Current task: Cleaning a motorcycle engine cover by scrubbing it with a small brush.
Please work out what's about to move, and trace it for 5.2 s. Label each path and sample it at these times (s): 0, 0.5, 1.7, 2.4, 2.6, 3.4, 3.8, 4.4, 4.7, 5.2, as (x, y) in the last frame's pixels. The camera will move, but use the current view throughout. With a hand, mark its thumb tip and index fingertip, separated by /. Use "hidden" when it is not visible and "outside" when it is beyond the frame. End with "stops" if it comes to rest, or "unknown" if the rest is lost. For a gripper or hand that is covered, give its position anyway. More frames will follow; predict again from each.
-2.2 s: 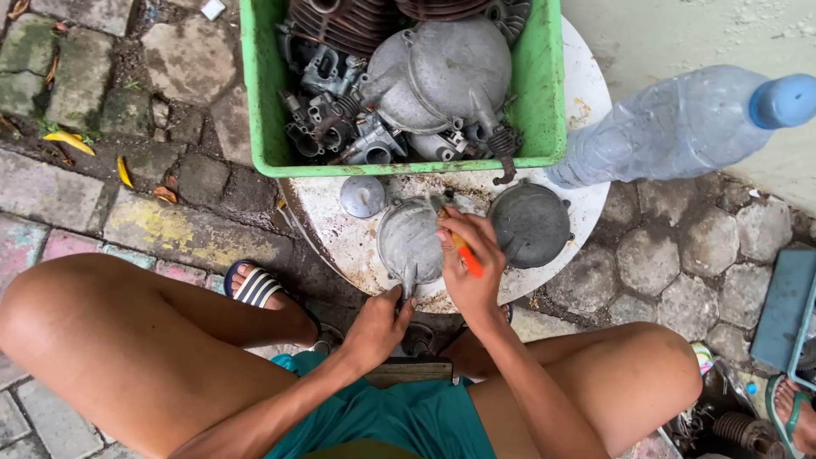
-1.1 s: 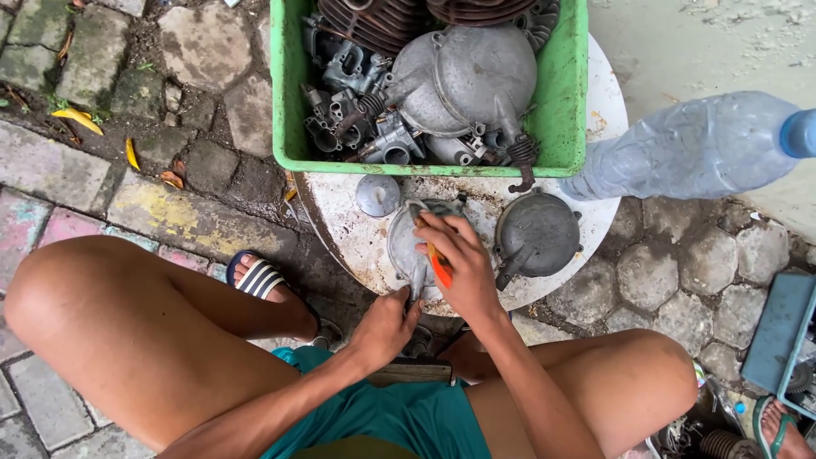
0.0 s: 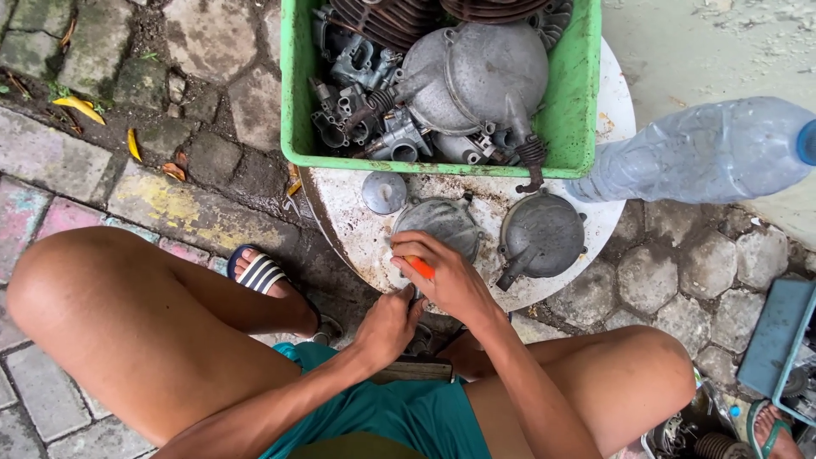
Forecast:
small brush with orange handle: (414, 263) (431, 240) (469, 237) (486, 263) (492, 256) (492, 256) (492, 252) (498, 247) (500, 244) (490, 254)
right hand: (398, 261)/(392, 258) (407, 240)/(415, 231) (450, 236)/(451, 235) (465, 255)/(463, 258) (476, 245)/(473, 248) (473, 247)/(471, 250) (470, 249)/(473, 253) (476, 245)/(476, 248) (474, 241)/(475, 246) (465, 248)/(467, 252)

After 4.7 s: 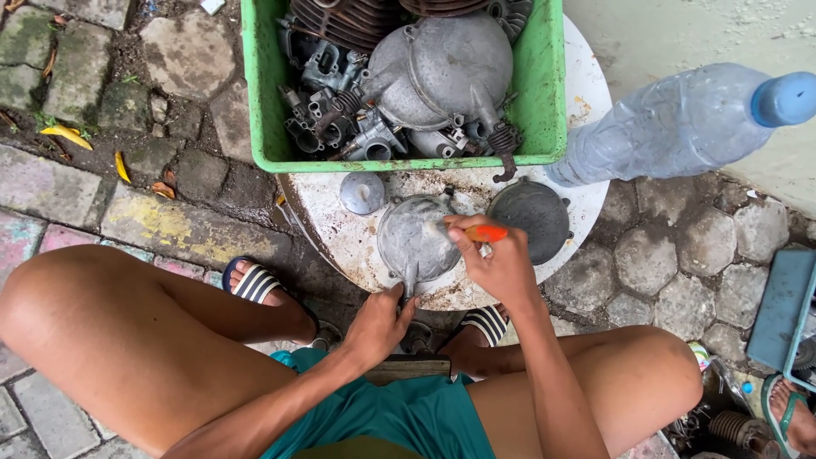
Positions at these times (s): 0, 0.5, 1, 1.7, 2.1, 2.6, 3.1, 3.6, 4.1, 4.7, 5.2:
small brush with orange handle: (472, 232) (462, 243) (467, 236) (464, 243) (461, 243) (462, 242) (465, 235) (451, 246) (441, 251) (433, 246) (425, 249)
right hand: (447, 231)/(448, 236) (437, 239)/(439, 242) (443, 235)/(444, 235) (440, 244)/(442, 244) (439, 246)/(443, 248) (435, 243)/(438, 245) (443, 237)/(445, 234) (431, 253)/(435, 254) (419, 259)/(421, 255) (413, 254)/(419, 255) (401, 255)/(407, 255)

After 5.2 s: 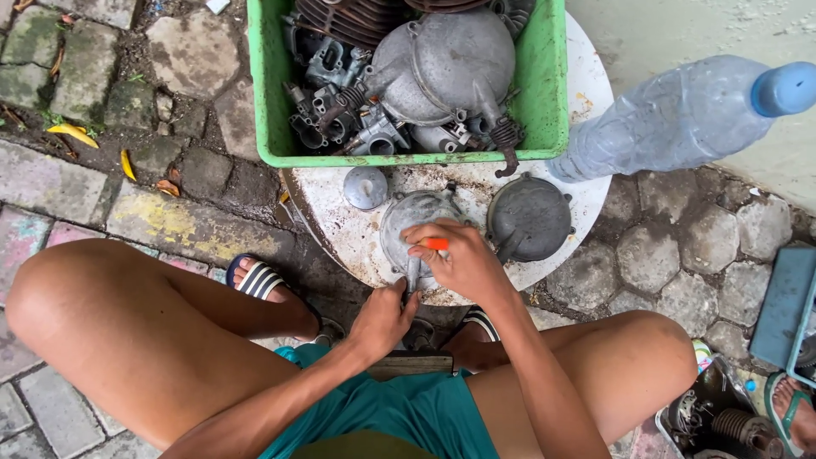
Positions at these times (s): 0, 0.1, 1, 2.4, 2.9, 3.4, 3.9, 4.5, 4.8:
small brush with orange handle: (428, 242) (428, 236) (427, 228) (431, 228) (439, 227) (439, 246) (439, 238) (437, 248) (449, 243)
right hand: (405, 248)/(410, 248) (408, 242)/(411, 244) (410, 230)/(414, 229) (408, 237)/(409, 237) (420, 233)/(418, 232) (414, 246)/(414, 245) (415, 240)/(416, 241) (418, 246)/(421, 248) (427, 248)/(427, 249)

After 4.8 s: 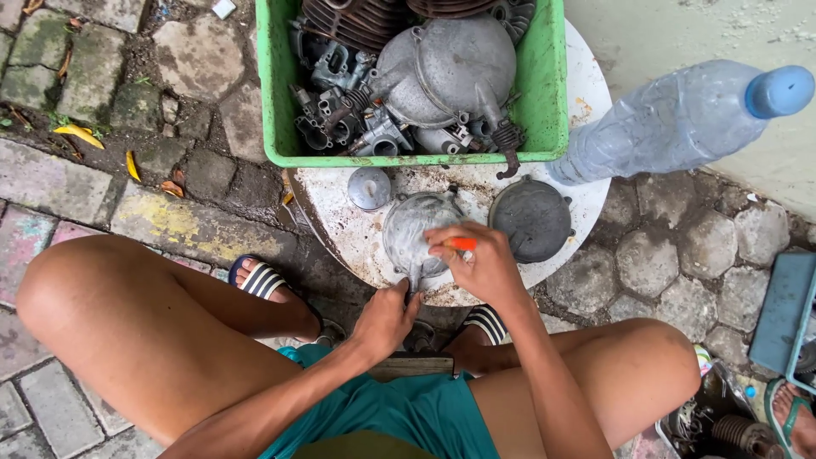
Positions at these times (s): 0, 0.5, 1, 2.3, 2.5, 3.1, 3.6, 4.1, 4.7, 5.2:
small brush with orange handle: (451, 242) (469, 266) (487, 279) (466, 315) (455, 330) (458, 335) (458, 336) (462, 329) (471, 318) (478, 307)
right hand: (430, 247)/(430, 248) (446, 256)/(444, 238) (467, 262)/(460, 252) (456, 297)/(450, 281) (444, 306)/(439, 288) (447, 307)/(445, 287) (448, 311)/(445, 293) (448, 310)/(447, 290) (458, 296)/(457, 278) (469, 283)/(468, 266)

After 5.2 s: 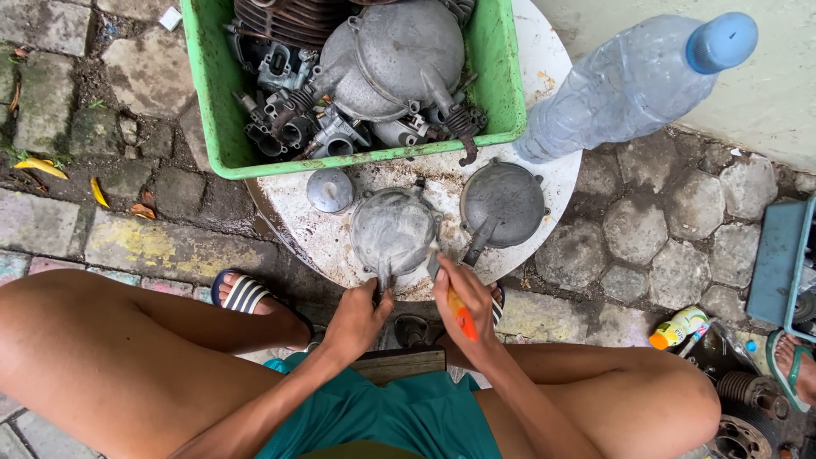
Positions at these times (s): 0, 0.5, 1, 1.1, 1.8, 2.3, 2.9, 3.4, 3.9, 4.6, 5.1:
small brush with orange handle: (453, 298) (450, 290) (418, 288) (430, 259) (391, 241) (361, 265) (358, 259) (401, 214) (364, 228) (353, 260) (364, 271)
round light-gray metal engine cover: (394, 231) (393, 229) (393, 229) (390, 230) (387, 227) (398, 223) (395, 217) (394, 237) (395, 237) (409, 223) (411, 226)
left hand: (383, 292)/(373, 281) (387, 294)/(376, 281) (389, 294)/(378, 283) (387, 294)/(377, 282) (385, 293)/(377, 285) (391, 304)/(386, 303) (396, 298)/(394, 301) (409, 300)/(405, 308) (415, 301)/(405, 310) (417, 300)/(405, 314) (416, 304)/(412, 306)
right hand: (441, 275)/(439, 258) (434, 268)/(432, 246) (407, 265)/(400, 243) (416, 242)/(413, 219) (368, 221)/(358, 212) (341, 253)/(341, 255) (336, 242)/(331, 220) (371, 193)/(373, 198) (337, 222)/(353, 217) (338, 246)/(360, 264) (343, 259)/(369, 273)

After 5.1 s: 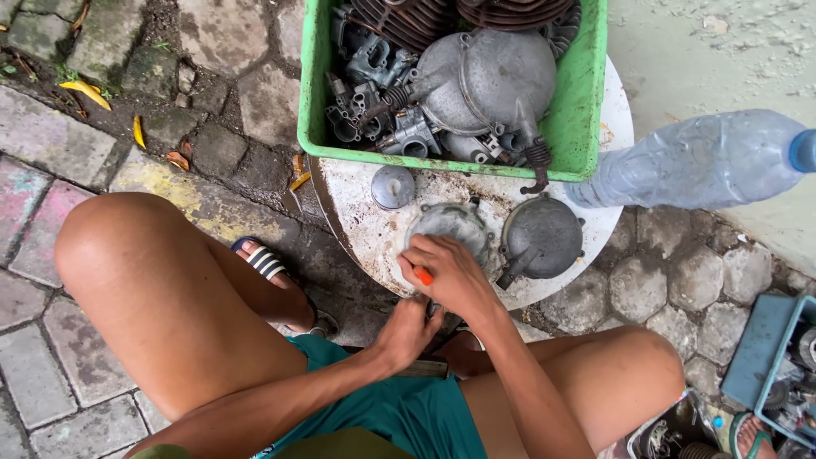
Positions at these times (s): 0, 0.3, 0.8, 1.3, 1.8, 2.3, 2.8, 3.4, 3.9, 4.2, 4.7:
small brush with orange handle: (420, 272) (466, 239) (481, 219) (460, 214) (482, 203) (501, 206) (514, 224) (527, 231) (535, 238) (527, 243) (528, 245)
round light-gray metal engine cover: (447, 236) (438, 242) (440, 245) (439, 249) (442, 249) (447, 251) stops
right hand: (402, 256)/(423, 275) (441, 220)/(436, 214) (469, 194)/(461, 189) (438, 195)/(434, 190) (467, 185)/(469, 211) (487, 189)/(483, 214) (504, 203)/(493, 208) (515, 210)/(506, 202) (522, 217)/(510, 205) (515, 218)/(504, 211) (516, 219)/(504, 214)

